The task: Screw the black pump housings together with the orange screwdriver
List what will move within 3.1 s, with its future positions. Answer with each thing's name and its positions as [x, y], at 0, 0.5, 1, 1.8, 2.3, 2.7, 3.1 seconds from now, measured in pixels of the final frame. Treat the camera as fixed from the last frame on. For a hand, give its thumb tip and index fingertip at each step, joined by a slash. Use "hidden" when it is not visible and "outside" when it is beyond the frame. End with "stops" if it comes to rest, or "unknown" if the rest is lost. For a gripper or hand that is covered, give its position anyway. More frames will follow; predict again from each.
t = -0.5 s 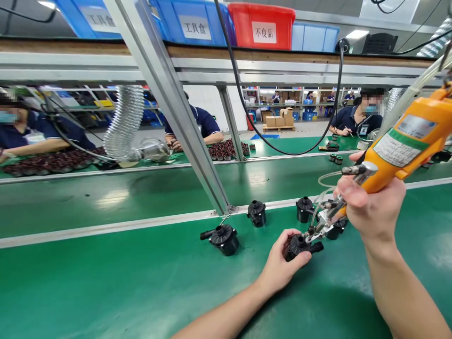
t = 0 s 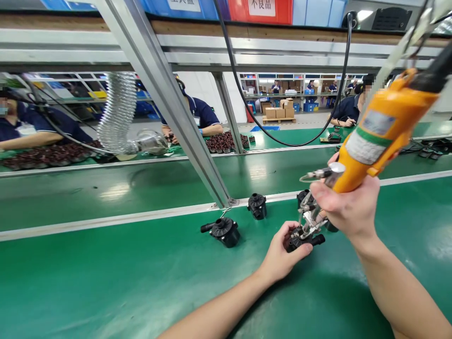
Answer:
orange screwdriver: [367, 146] [359, 155] [402, 143] [355, 152] [403, 145] [397, 144] [364, 150]
left hand: [313, 249]/[304, 231] [314, 252]/[296, 236] [309, 246]/[301, 218] [310, 248]/[306, 221] [308, 248]/[289, 230] [314, 252]/[301, 229] [315, 251]/[304, 230]
right hand: [312, 184]/[334, 170] [316, 177]/[336, 165] [344, 172]/[364, 154] [306, 183]/[330, 176] [348, 168]/[368, 154] [338, 170]/[359, 156] [315, 177]/[336, 174]

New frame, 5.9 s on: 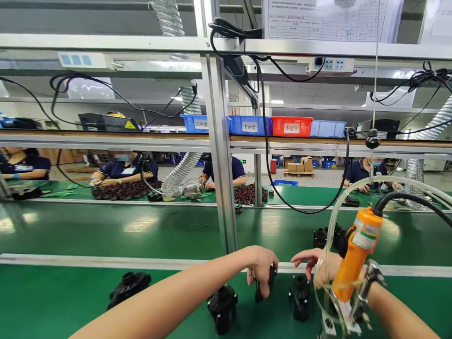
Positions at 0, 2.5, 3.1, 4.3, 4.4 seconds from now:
orange screwdriver: [357, 256] hidden [397, 223] [402, 226] [403, 226]
black pump housing: [129, 289] [325, 333] stops
left hand: [264, 301]/[271, 278] [335, 335]/[328, 312] [336, 338]/[330, 314] outside/[329, 318] outside/[329, 319]

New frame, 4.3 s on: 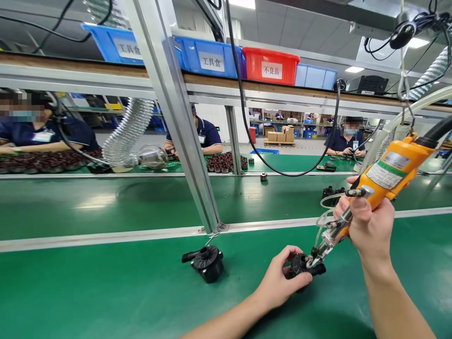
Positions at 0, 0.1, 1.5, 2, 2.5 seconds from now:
orange screwdriver: [373, 182] [373, 182] hidden [347, 188] [402, 182]
left hand: [312, 279]/[304, 259] [313, 279]/[304, 260] [309, 270]/[305, 240] [311, 271]/[307, 240] [309, 271]/[296, 250]

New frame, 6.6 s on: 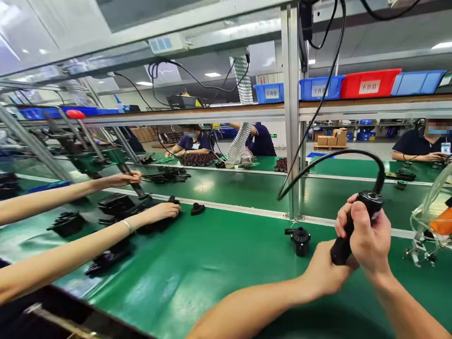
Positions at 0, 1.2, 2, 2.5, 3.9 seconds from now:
black electric screwdriver: [355, 226] [352, 209] [333, 203] [336, 204] [324, 212]
black pump housing: [300, 241] [305, 262] [311, 252] [311, 251] [323, 273]
left hand: [370, 269]/[348, 268] [302, 275]/[315, 249] [320, 271]/[317, 246] [320, 272]/[316, 248] [334, 308]/[332, 267]
right hand: [355, 202]/[349, 204] [377, 187]/[347, 183] [316, 202]/[326, 201] [317, 207]/[326, 205] [308, 216]/[315, 210]

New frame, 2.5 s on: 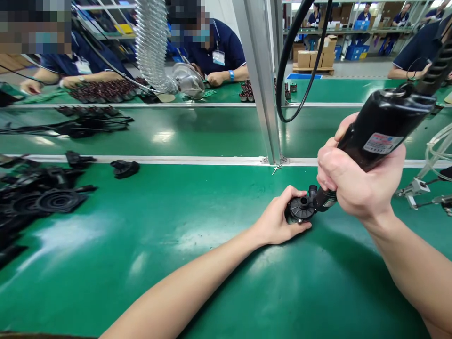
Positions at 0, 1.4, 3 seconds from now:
black electric screwdriver: [371, 141] [359, 168] [347, 152]
black pump housing: [300, 210] [318, 235] [305, 225]
left hand: [310, 227]/[304, 201] [329, 262]/[325, 219] [309, 246]/[302, 213]
right hand: [322, 151]/[343, 146] [305, 177]/[329, 162] [310, 161]/[329, 156]

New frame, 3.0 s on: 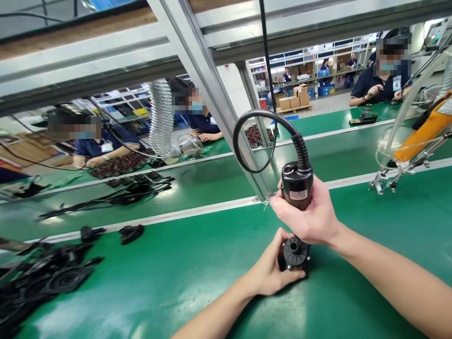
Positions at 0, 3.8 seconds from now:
black pump housing: [295, 254] [266, 270]
left hand: [305, 277]/[296, 243] [259, 241]/[285, 251]
right hand: [270, 202]/[286, 194] [417, 3]/outside

